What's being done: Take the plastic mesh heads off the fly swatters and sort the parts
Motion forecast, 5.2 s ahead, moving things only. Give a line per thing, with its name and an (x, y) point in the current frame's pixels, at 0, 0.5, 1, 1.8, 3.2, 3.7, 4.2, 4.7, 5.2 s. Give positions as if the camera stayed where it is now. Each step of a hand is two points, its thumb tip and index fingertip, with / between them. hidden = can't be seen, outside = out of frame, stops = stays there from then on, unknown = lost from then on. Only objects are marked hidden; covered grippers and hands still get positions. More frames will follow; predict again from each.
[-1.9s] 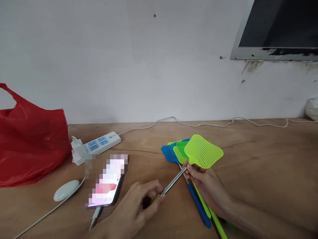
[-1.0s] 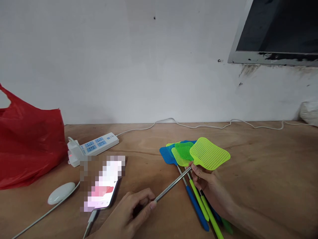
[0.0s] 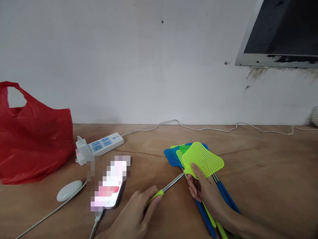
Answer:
lime green mesh swatter head: (202, 160) (202, 150) (185, 146) (175, 159) stops
lime green handle grip: (155, 197) (159, 207) (211, 213) (207, 220) stops
telescopic metal rod of lime swatter: (173, 182) (176, 180) (197, 178) (192, 186) stops
blue mesh swatter head: (203, 147) (203, 147) (203, 147) (203, 147) (203, 147) (203, 149) (202, 133) (221, 146) (219, 157)
blue handle grip: hidden hidden hidden hidden (222, 208) (229, 201) (225, 197) (170, 190) (158, 201)
telescopic metal rod of blue swatter: hidden hidden hidden hidden (202, 171) (206, 167) (207, 159) (187, 169) (177, 183)
left hand: (162, 196)/(160, 209) (165, 189)/(164, 205) (163, 196)/(162, 205) (161, 198)/(163, 205) (161, 198)/(164, 204) (161, 200)/(165, 205) (161, 201)/(165, 206) (164, 193)/(163, 201) (166, 199)/(164, 208)
right hand: (191, 163)/(188, 181) (186, 163)/(181, 173) (189, 158)/(198, 173) (189, 165)/(194, 152) (205, 170)/(207, 173) (205, 166)/(206, 168) (202, 150)/(200, 154) (193, 158)/(189, 162) (190, 172)/(185, 173)

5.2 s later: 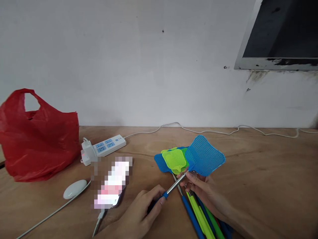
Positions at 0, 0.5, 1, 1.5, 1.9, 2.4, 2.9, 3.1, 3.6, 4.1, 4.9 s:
blue mesh swatter head: (205, 155) (206, 164) (207, 157) (205, 153) (206, 153) (199, 158) (198, 157) (198, 158) (193, 145) (197, 142) (207, 154)
blue handle grip: (158, 200) (156, 206) hidden hidden hidden (156, 200) (156, 199) (156, 200) (206, 216) (214, 215) (170, 194)
telescopic metal rod of blue swatter: (176, 183) (176, 189) (179, 183) (179, 182) (179, 180) (174, 182) (174, 182) (175, 183) (201, 177) (206, 175) (189, 177)
left hand: (165, 199)/(163, 208) (171, 200)/(162, 216) (171, 196)/(163, 214) (169, 197)/(163, 215) (168, 196)/(165, 212) (165, 196)/(164, 206) (168, 194)/(165, 210) (168, 194)/(165, 209) (170, 199)/(168, 216) (171, 202)/(168, 219) (167, 195)/(155, 218)
right hand: (188, 173)/(184, 174) (186, 177)/(185, 179) (192, 168)/(191, 170) (193, 165)/(189, 165) (199, 159)/(194, 164) (191, 165)/(183, 171) (192, 165)/(183, 172) (185, 175)/(183, 176) (197, 159)/(195, 170) (200, 158)/(195, 165) (193, 168)/(191, 171)

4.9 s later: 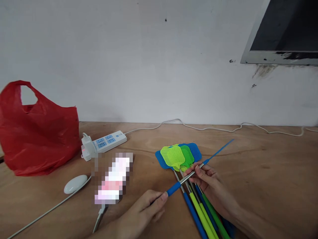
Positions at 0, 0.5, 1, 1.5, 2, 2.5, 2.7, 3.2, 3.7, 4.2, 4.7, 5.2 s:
blue mesh swatter head: (220, 150) (205, 134) (195, 140) (174, 159) (164, 174) (160, 174) (158, 171) (152, 168) (145, 164) stops
blue handle grip: (172, 191) (155, 182) (145, 190) (130, 178) stops
telescopic metal rod of blue swatter: (191, 174) (217, 185) (215, 191) (221, 200) (213, 198) (208, 185) (210, 184) (213, 185) stops
left hand: (169, 192)/(156, 215) (154, 187)/(157, 180) (148, 182)/(145, 187) (151, 175)/(149, 156) (155, 172)/(154, 182) (153, 165)/(157, 170) (152, 167)/(149, 154) (160, 190)/(164, 180) (153, 183)/(153, 172) (132, 180)/(149, 169) (149, 184)/(151, 183) (158, 189)/(160, 172)
right hand: (196, 165)/(193, 168) (206, 152)/(199, 158) (199, 157)/(195, 165) (191, 176)/(205, 192) (185, 188)/(204, 203) (193, 166)/(192, 180) (193, 165)/(190, 177) (195, 162)/(192, 175) (193, 164)/(191, 177) stops

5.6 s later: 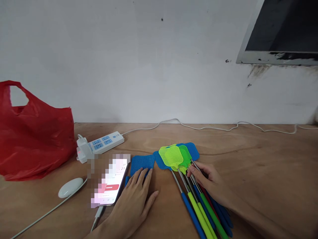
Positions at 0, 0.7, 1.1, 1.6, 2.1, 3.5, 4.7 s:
lime green mesh swatter head: (171, 156) (171, 156) (171, 156) (171, 156) (171, 156) (171, 156) (182, 137)
lime green handle grip: (198, 213) (198, 213) (198, 213) (198, 213) (198, 213) (198, 213) (211, 198)
telescopic metal rod of lime swatter: (184, 183) (184, 183) (184, 183) (184, 183) (184, 183) (184, 183) (194, 163)
telescopic metal rod of blue swatter: (209, 186) (210, 185) (209, 185) (215, 185) (196, 184) (153, 204) (174, 205)
left hand: (157, 191)/(153, 171) (151, 187)/(151, 172) (144, 185)/(144, 186) (140, 190)/(141, 193) (156, 189)/(157, 200) (146, 197)/(166, 192) (159, 205)/(169, 199)
right hand: (190, 166)/(190, 179) (190, 166)/(190, 179) (190, 166)/(190, 179) (195, 158)/(193, 172) (197, 155)/(195, 168) (183, 184)/(190, 187) (193, 157)/(192, 168)

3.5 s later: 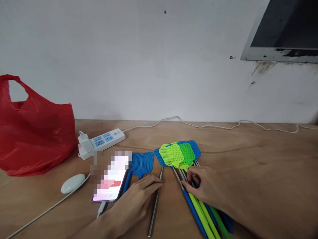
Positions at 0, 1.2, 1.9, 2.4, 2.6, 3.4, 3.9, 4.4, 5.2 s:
lime green mesh swatter head: (171, 154) (185, 135) (204, 139) (210, 152) (211, 154) (205, 161) (210, 165) (213, 152) (218, 155)
lime green handle grip: (201, 214) (214, 195) (190, 201) (163, 194) (161, 194) (154, 203) hidden hidden (157, 199)
telescopic metal rod of lime swatter: (183, 177) (197, 160) (197, 165) (182, 175) (181, 176) (175, 186) (177, 188) (180, 180) (180, 181)
telescopic metal rod of blue swatter: (156, 201) (176, 202) stops
left hand: (147, 193)/(168, 189) (161, 201)/(170, 196) (162, 197)/(168, 199) (166, 196)/(158, 209) (165, 195)/(158, 209) (167, 197)/(157, 211) (169, 199)/(157, 214) (169, 192)/(157, 212) (167, 196)/(162, 212)
right hand: (184, 181)/(192, 184) (195, 155)/(193, 165) (199, 153)/(195, 158) (190, 166)/(184, 167) (190, 169)/(185, 170) (186, 174)/(181, 177) (186, 176)/(184, 179) (195, 164)/(193, 166) (207, 155)/(199, 166)

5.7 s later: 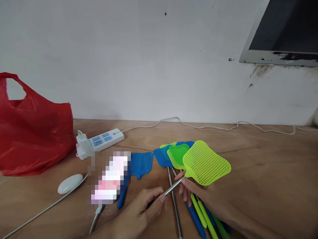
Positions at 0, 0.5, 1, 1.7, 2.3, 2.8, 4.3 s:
lime green mesh swatter head: (206, 163) (212, 172) (223, 149) (217, 148) (181, 152) (165, 188) (164, 192)
lime green handle grip: (152, 202) (150, 204) (147, 207) hidden hidden hidden (131, 175)
telescopic metal rod of lime swatter: (174, 186) (176, 195) (185, 175) (186, 183) (221, 202) (218, 207) (221, 191)
left hand: (168, 196)/(163, 215) (171, 200)/(157, 222) (161, 190)/(162, 197) (133, 174)/(137, 166) (148, 179)/(151, 171) (147, 179)/(159, 175) (162, 178)/(161, 188)
right hand: (183, 177)/(178, 182) (183, 187)/(178, 190) (201, 156)/(202, 159) (197, 157)/(198, 163) (193, 164)/(196, 178) (187, 192)/(200, 214) (190, 167)/(186, 180)

